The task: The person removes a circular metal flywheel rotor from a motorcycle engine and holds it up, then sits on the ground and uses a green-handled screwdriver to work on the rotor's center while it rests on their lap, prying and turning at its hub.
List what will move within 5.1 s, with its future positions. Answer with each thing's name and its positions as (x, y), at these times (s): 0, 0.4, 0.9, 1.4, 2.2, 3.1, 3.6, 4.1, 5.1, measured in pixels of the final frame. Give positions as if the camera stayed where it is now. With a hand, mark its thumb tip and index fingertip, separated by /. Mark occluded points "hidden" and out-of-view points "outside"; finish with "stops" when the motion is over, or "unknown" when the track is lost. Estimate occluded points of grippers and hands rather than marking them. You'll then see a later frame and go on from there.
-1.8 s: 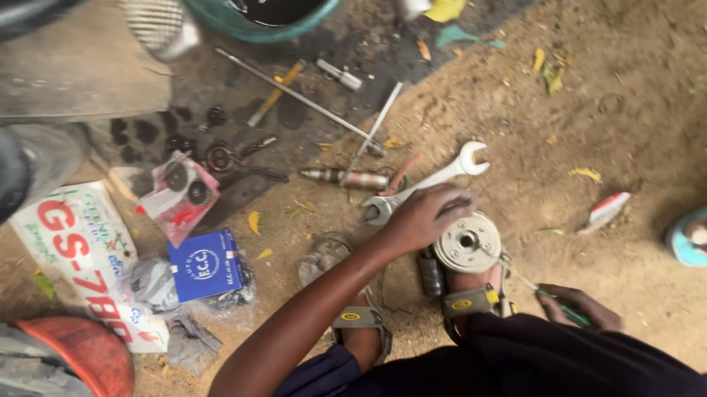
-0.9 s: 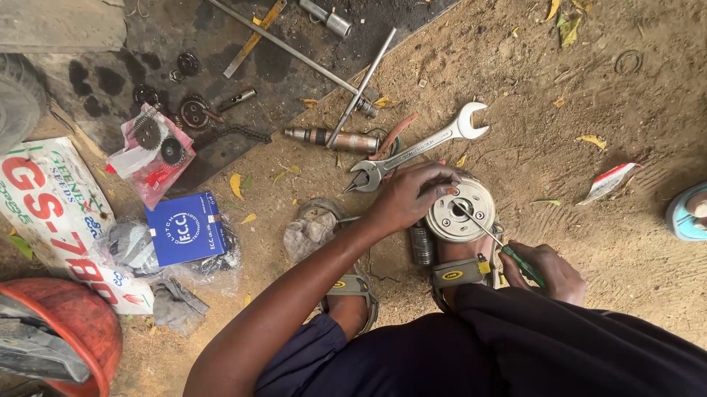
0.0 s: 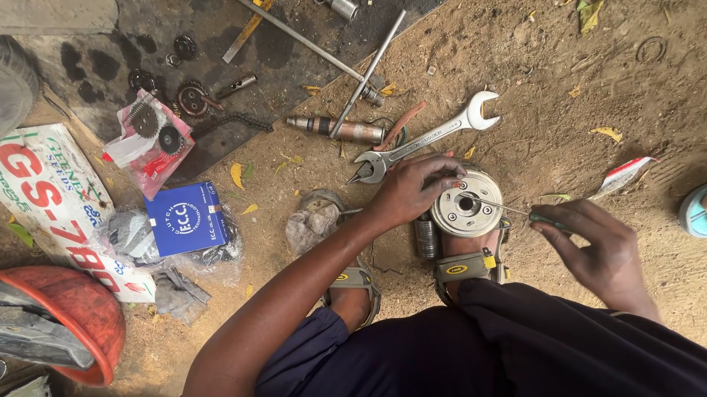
green-handled screwdriver: (530, 216) (521, 225) (518, 223) (517, 222) (513, 220) stops
left hand: (454, 185)/(460, 172) (456, 188)/(459, 174) (457, 199)/(462, 189) (457, 196)/(463, 194) (466, 185)/(471, 181) (448, 189)/(454, 177) (454, 186)/(456, 167) (460, 184)/(460, 164) (476, 189)/(475, 188)
right hand: (533, 231)/(534, 215) (528, 241)/(527, 220) (524, 239)/(523, 217) (523, 239)/(521, 217) (519, 238)/(518, 214) (516, 240)/(518, 219) (510, 242)/(514, 219) stops

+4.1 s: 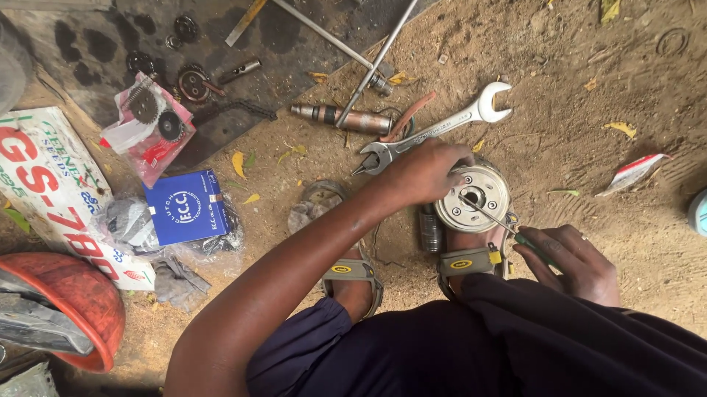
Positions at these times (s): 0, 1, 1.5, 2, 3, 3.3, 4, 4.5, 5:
left hand: (466, 189)/(466, 168) (481, 194)/(480, 193) (480, 190)/(480, 191) (480, 180)/(477, 180) (465, 173)/(474, 169) (459, 193)/(454, 170) (471, 190)/(445, 190) (469, 196)/(456, 179) (462, 195)/(453, 184)

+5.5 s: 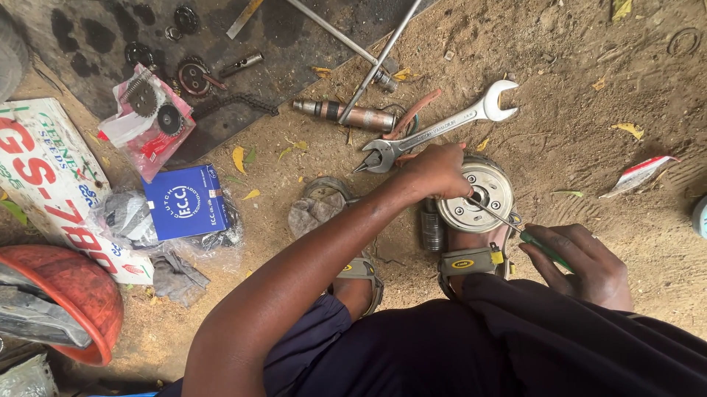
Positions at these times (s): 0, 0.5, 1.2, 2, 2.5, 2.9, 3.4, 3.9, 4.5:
green-handled screwdriver: (521, 233) (533, 236) (498, 204) (485, 200) (486, 200) (486, 198) (494, 199) (521, 242) (512, 244)
left hand: (459, 191)/(455, 146) (460, 193)/(446, 184) (462, 190)/(459, 173) (462, 187)/(461, 169) (464, 187)/(461, 167) (464, 190)/(466, 171) (463, 192)/(463, 170) (470, 198)/(480, 159) (472, 195)/(480, 164)
right hand: (523, 253)/(528, 228) (540, 256)/(541, 232) (485, 209)/(495, 196) (472, 203)/(484, 190) (476, 201)/(483, 191) (477, 201)/(485, 190) (486, 214)/(494, 193) (527, 267)/(523, 241) (514, 259)/(511, 231)

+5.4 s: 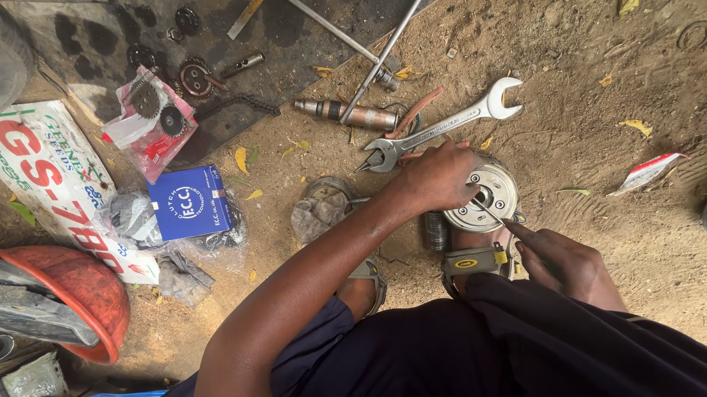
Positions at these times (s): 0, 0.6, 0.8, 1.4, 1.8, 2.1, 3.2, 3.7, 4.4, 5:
green-handled screwdriver: (513, 229) (516, 231) (511, 235) (508, 235) (509, 235) (510, 236) (527, 187) (517, 185) (520, 186) (526, 180)
left hand: (474, 191)/(472, 170) (478, 193)/(474, 171) (478, 194)/(476, 169) (477, 196)/(481, 170) (474, 191)/(477, 163) (461, 187)/(477, 156) (452, 179)/(461, 160) (455, 185)/(459, 161) (476, 200)/(458, 171) (472, 201)/(462, 170)
right hand: (522, 258)/(509, 220) (528, 261)/(516, 225) (520, 262)/(508, 223) (517, 264)/(506, 227) (517, 258)/(503, 221) (512, 259)/(503, 222) (520, 198)/(518, 182) (510, 197)/(508, 181) (511, 197)/(511, 184) (516, 187)/(517, 179)

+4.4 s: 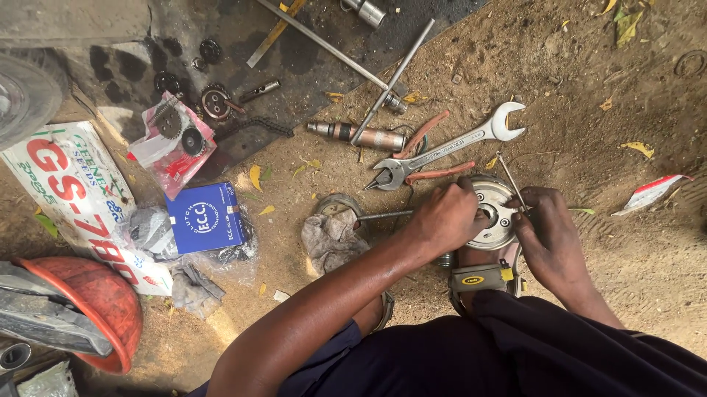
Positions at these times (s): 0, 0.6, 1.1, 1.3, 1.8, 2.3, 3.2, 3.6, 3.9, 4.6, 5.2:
round metal flywheel rotor: (487, 214) (488, 219) (484, 223) (484, 224) (485, 219) (487, 227) (484, 231) (483, 234) (483, 231) (483, 224) (485, 225)
green-handled screwdriver: (524, 205) (529, 199) (521, 213) (523, 209) (522, 193) (529, 202) (486, 200) (482, 207) (486, 206) (502, 196) (499, 202)
left hand: (481, 218)/(463, 190) (477, 219)/(467, 190) (492, 276)/(469, 190) (492, 271)/(468, 186) (489, 266)/(463, 186) (486, 280)/(469, 191) (479, 279)/(469, 191) (478, 283)/(471, 192) (479, 280)/(473, 189) (492, 279)/(476, 189) (491, 278)/(476, 189)
right hand: (515, 216)/(515, 203) (519, 206)/(521, 199) (515, 218)/(519, 207) (512, 212)/(518, 203) (521, 201)/(520, 207) (529, 212)/(529, 208) (484, 221)/(479, 197) (486, 225)/(480, 210) (487, 222)/(484, 210) (488, 216)/(501, 200) (492, 216)/(497, 207)

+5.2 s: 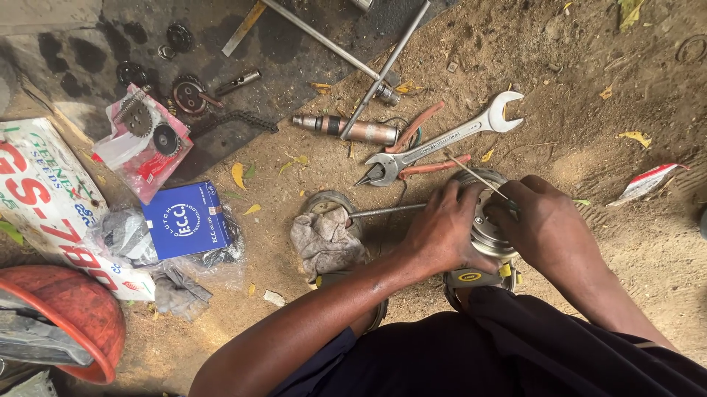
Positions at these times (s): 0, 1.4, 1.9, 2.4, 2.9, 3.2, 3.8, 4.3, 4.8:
round metal flywheel rotor: (487, 221) (492, 214) (486, 204) (484, 209) (486, 207) (482, 202) (494, 206) (491, 213) (488, 214)
green-handled screwdriver: (503, 196) (542, 166) (529, 159) (515, 154) (513, 154) (505, 157) (544, 183) (544, 215) (513, 212)
left hand: (494, 275)/(477, 182) (479, 261)/(477, 172) (474, 250)/(465, 161) (482, 204)/(474, 167) (470, 181)/(470, 167) (459, 169)/(458, 160) (461, 170)/(465, 166) stops
right hand: (495, 212)/(500, 202) (515, 187)/(517, 176) (500, 179)/(503, 165) (494, 181)/(494, 165) (492, 179)/(488, 161) (501, 176)/(496, 142) (547, 203)/(551, 181) (556, 237)/(551, 221) (570, 243)/(525, 216)

